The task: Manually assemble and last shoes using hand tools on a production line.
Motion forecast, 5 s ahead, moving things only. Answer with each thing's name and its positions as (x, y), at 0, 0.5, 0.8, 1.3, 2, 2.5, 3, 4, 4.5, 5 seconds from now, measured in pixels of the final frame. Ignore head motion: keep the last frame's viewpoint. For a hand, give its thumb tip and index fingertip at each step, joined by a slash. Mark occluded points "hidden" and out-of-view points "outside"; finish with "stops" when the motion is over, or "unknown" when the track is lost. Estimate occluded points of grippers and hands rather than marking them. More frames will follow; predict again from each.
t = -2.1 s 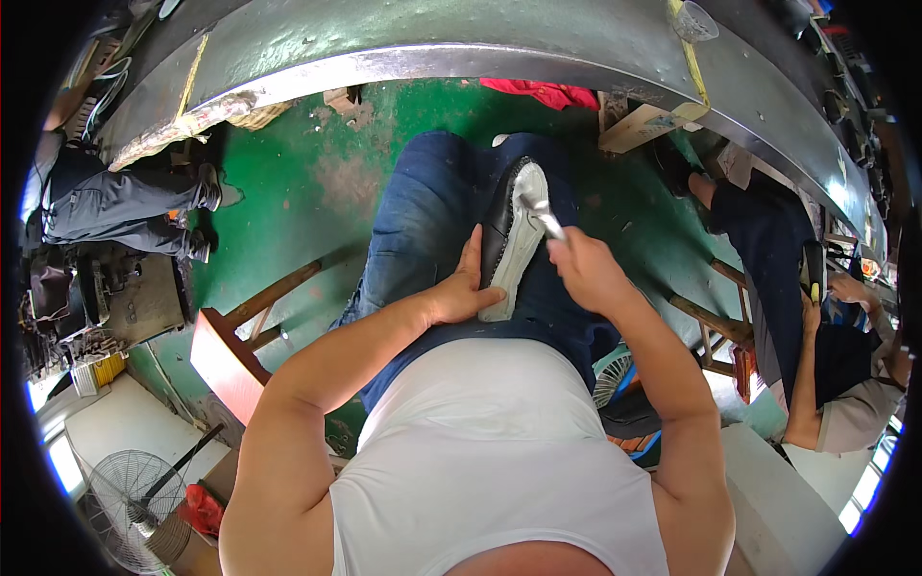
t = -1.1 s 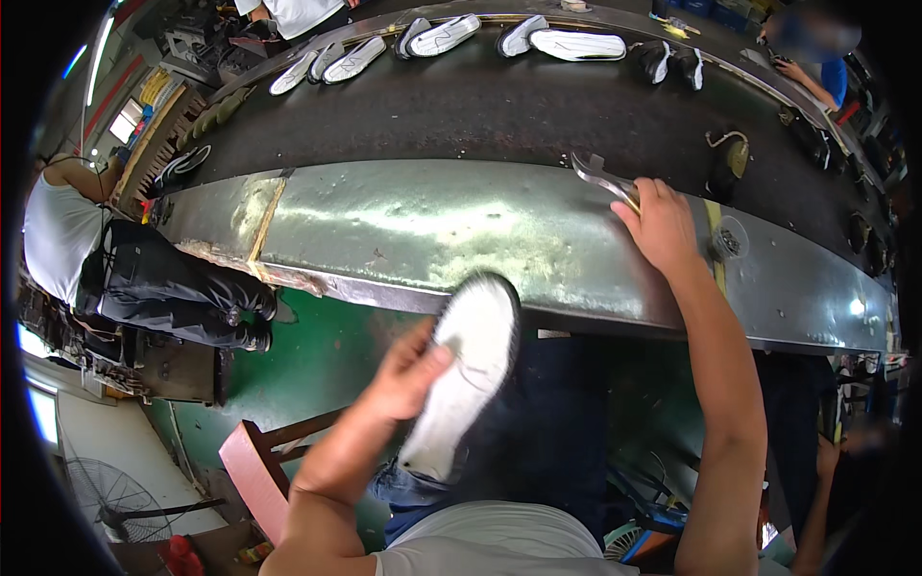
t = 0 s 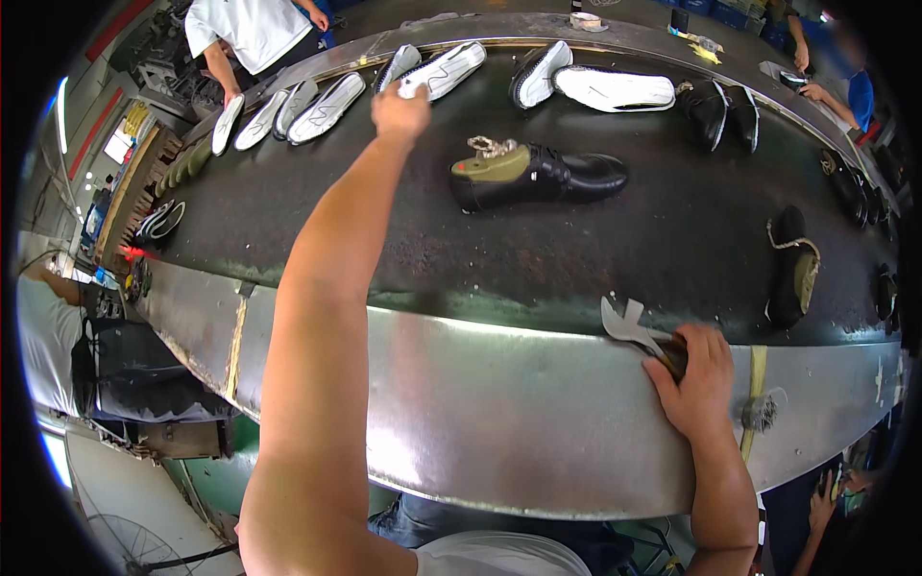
metal lasting pliers: (638, 333) (650, 351) (632, 326) (623, 322) (585, 556) outside (506, 565) (499, 548) (528, 524) (567, 550)
black shoe on a last with white insole: (445, 71) (451, 69) (431, 128) (336, 412) (403, 496) (483, 574) (482, 564) (483, 552) (493, 538) (516, 547)
black shoe on a last with white insole: (398, 68) (406, 66) (381, 118) (275, 370) (277, 397) stops
left hand: (423, 85)/(397, 82) (425, 85)/(399, 88) (394, 146)/(370, 147) (292, 448)/(270, 421) (411, 486)/(407, 419) (487, 573)/(488, 536) (475, 544)/(476, 522) (473, 532)/(474, 507) (475, 544)/(474, 517) outside/(505, 532)
right hand: (654, 362)/(681, 334) (657, 376)/(686, 342) (646, 361)/(673, 332) (639, 350)/(668, 323) outside/(566, 571) outside outside outside/(512, 569) (512, 549)/(527, 539) (544, 575)/(553, 565)

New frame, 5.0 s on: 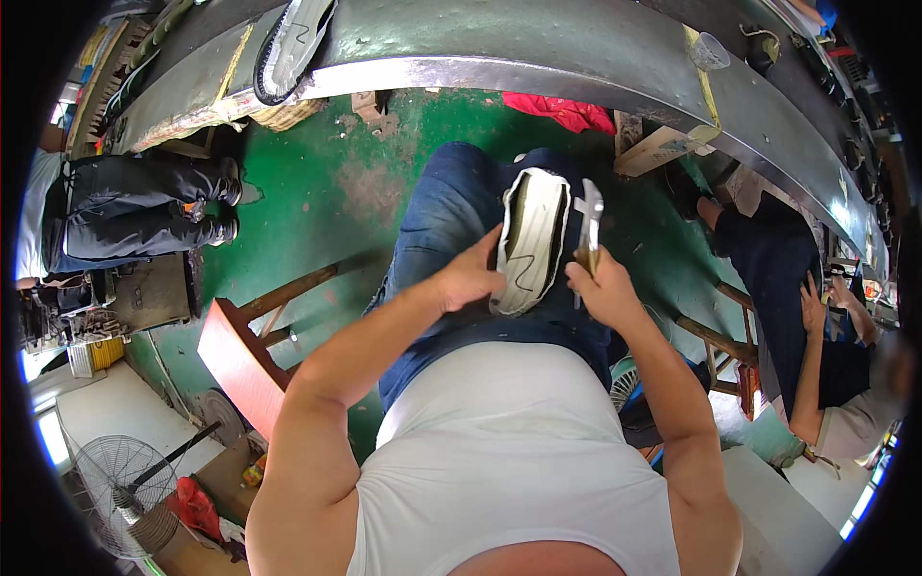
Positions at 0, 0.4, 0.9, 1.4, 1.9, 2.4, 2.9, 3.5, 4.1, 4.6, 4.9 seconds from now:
metal lasting pliers: (589, 228) (553, 277) (530, 282) (548, 233) (579, 225) (556, 232) (605, 262) (568, 262) (571, 236) (545, 246) (545, 252)
black shoe on a last with white insole: (530, 240) (533, 238) (522, 236) (531, 234) (529, 231) (527, 236) (527, 192) (529, 250) (544, 252) (523, 256) (525, 246)
left hand: (509, 280)/(514, 223) (518, 293)/(498, 235) (483, 233)/(494, 233) (504, 243)/(498, 217) (525, 251)/(531, 214) (507, 278)/(484, 235) (529, 200)/(517, 152) (515, 234)/(513, 237) (531, 235)/(522, 235) (499, 213)/(522, 227) (524, 215)/(524, 198)
right hand: (571, 268)/(576, 261) (589, 296)/(578, 262) (556, 301)/(559, 288) (582, 252)/(578, 223) (586, 253)/(596, 254) (558, 264)/(569, 268) (589, 296)/(587, 287) (585, 299)/(583, 267) (598, 272)/(601, 275) (562, 272)/(577, 275) (547, 281)/(553, 286)

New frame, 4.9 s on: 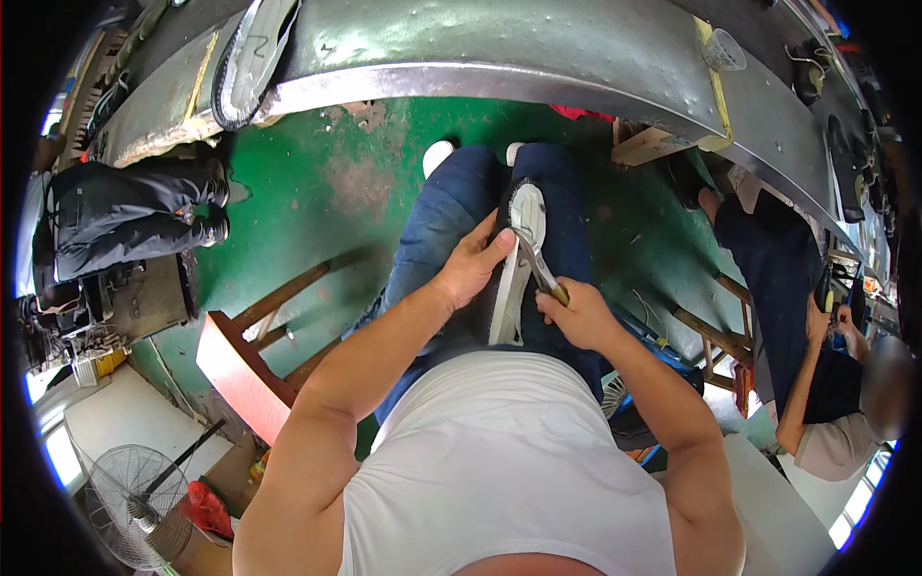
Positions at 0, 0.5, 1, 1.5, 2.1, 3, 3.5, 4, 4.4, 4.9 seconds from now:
metal lasting pliers: (537, 266) (544, 251) (539, 260) (574, 248) (538, 225) (530, 292) (547, 309) (553, 325) (538, 273) (568, 271)
black shoe on a last with white insole: (516, 262) (515, 262) (519, 265) (514, 267) (514, 265) (508, 264) (523, 261) (522, 263) (507, 254) outside
left hand: (515, 232)/(516, 208) (514, 233)/(498, 199) (514, 241)/(518, 202) (515, 237)/(526, 214) (521, 241)/(504, 206) (519, 236)/(518, 216) (520, 272)/(502, 227) (507, 303)/(484, 247) (504, 304)/(480, 243) outside
right hand: (539, 299)/(546, 301) (560, 287)/(564, 283) (532, 282)/(530, 296) (583, 262)/(571, 282) (553, 247)/(560, 267) (554, 313)/(551, 290) (574, 331)/(578, 320) (577, 349)/(586, 348) (555, 304)/(561, 309) (576, 289)/(561, 304)

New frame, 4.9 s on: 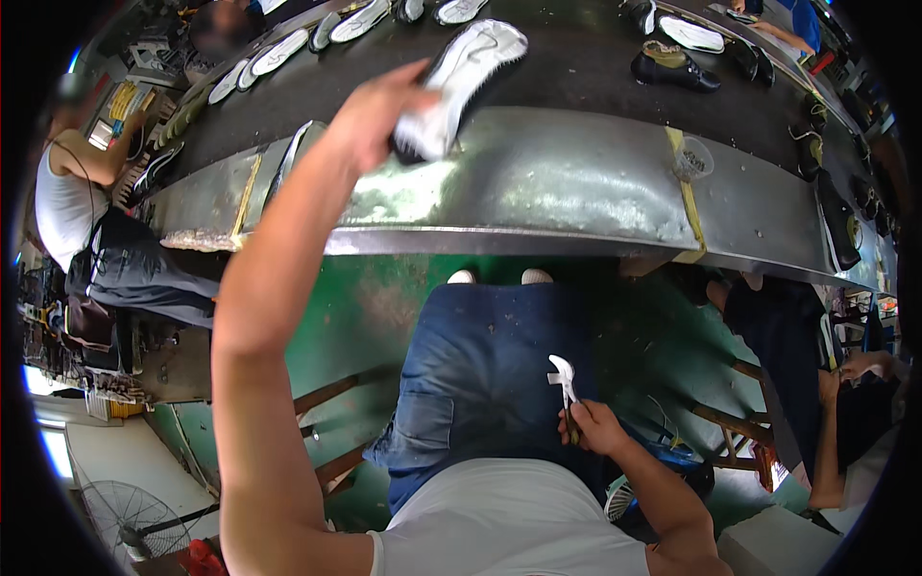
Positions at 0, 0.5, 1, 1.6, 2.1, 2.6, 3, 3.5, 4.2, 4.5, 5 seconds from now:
metal lasting pliers: (566, 389) (572, 381) (568, 381) (516, 395) (504, 373) (506, 372) (510, 339) (577, 267) (540, 48) (543, 38) (544, 27)
black shoe on a last with white insole: (458, 86) (449, 75) (449, 75) (449, 75) (449, 75) (449, 75) (449, 75) (449, 75) (449, 75) (470, 60) (475, 59)
black shoe on a last with white insole: (292, 156) (296, 192) (303, 238) (474, 399) (474, 398) (475, 394) (478, 388) (516, 380) (524, 366) (520, 351) (528, 352)
left hand: (438, 101)/(425, 73) (384, 88)/(377, 70) (285, 178)/(294, 170) (474, 368)/(465, 321) (469, 356)/(468, 323) (464, 348)/(470, 319) (470, 341)/(471, 312) (511, 344)/(506, 326) (492, 293)/(499, 308) (490, 282)/(497, 287) (504, 290)/(506, 284)
right hand: (573, 404)/(562, 419) (580, 397)/(564, 413) (573, 396)/(561, 412) (530, 437)/(524, 420) (515, 407)/(516, 413) (521, 404)/(530, 391) (519, 389)/(521, 384) (570, 306)/(569, 301) (540, 62)/(552, 66) (548, 49)/(561, 51) (560, 40)/(566, 42)

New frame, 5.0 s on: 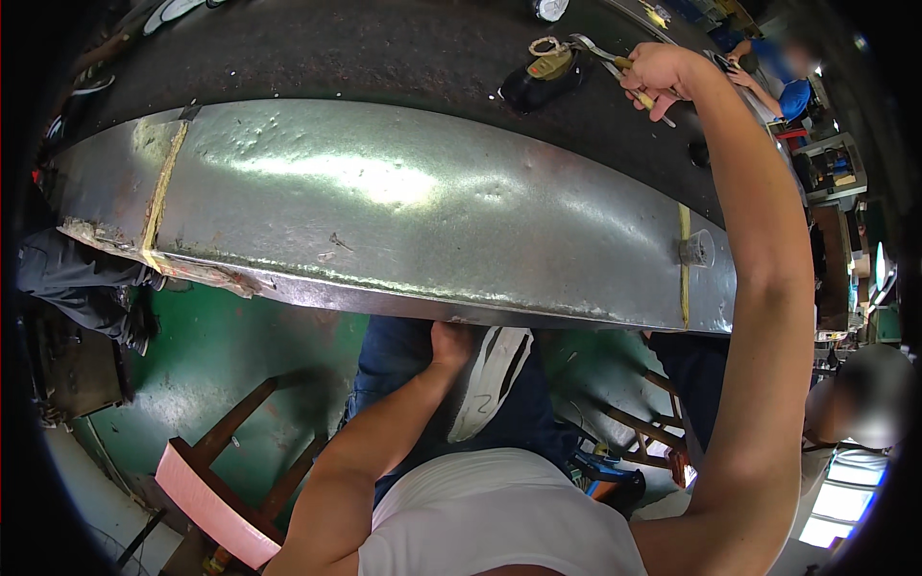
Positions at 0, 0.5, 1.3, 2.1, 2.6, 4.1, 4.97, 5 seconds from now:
metal lasting pliers: (611, 62) (619, 80) (666, 91) (564, 387) (564, 389) (540, 432) (513, 443) (513, 443)
black shoe on a last with white insole: (487, 382) (488, 380) (488, 384) (500, 409) (502, 417) stops
left hand: (463, 314)/(463, 307) (463, 311)/(465, 304) (467, 307)/(465, 319) (471, 340)/(475, 352) (495, 361)/(491, 363) (477, 459)/(473, 405) stops
right hand: (623, 84)/(625, 87) (637, 110)/(647, 119) (659, 107)/(657, 111) (530, 420)/(537, 412) (532, 424)/(537, 413) (548, 459)/(548, 439) (549, 455)/(537, 428) (550, 456)/(538, 430)

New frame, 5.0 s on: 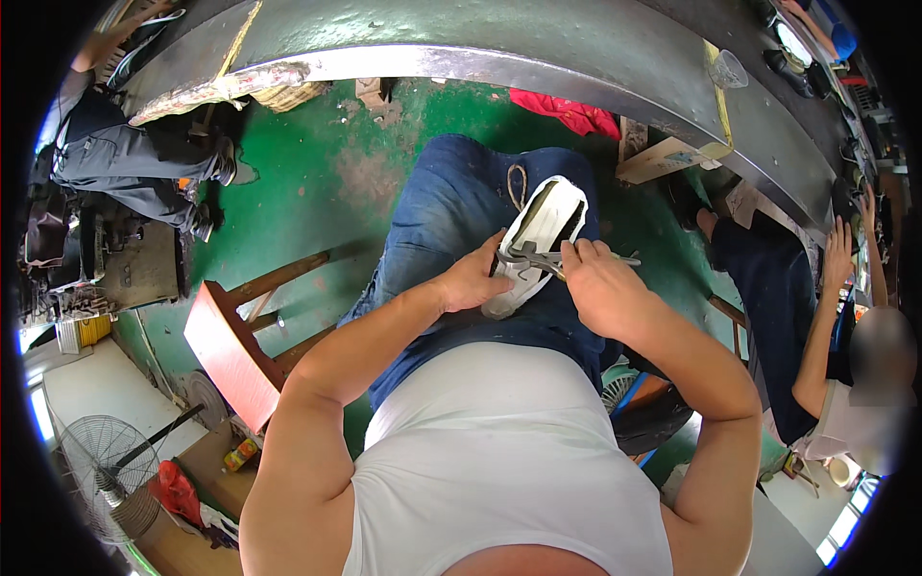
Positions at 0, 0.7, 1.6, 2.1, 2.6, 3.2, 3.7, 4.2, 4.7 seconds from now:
metal lasting pliers: (545, 261) (542, 276) (558, 210) (532, 244) (598, 266) (574, 263) (567, 254) (561, 232) (545, 257)
black shoe on a last with white insole: (532, 245) (529, 236) (531, 237) (525, 240) (525, 201) (525, 246) stops
left hand: (510, 284)/(512, 234) (491, 220)/(500, 226) (528, 257)/(542, 215) (508, 264)/(495, 226) (502, 214)/(491, 158) (516, 239)/(515, 203) (525, 230)/(511, 237) (512, 204)/(528, 212) (532, 214)/(529, 202)
right hand: (587, 284)/(574, 249) (562, 307)/(559, 273) (569, 237)/(577, 236) (545, 275)/(557, 283) (580, 300)/(577, 290) (586, 299)/(585, 283) (579, 294)/(575, 293) (587, 262)/(599, 265) (545, 286)/(548, 291)

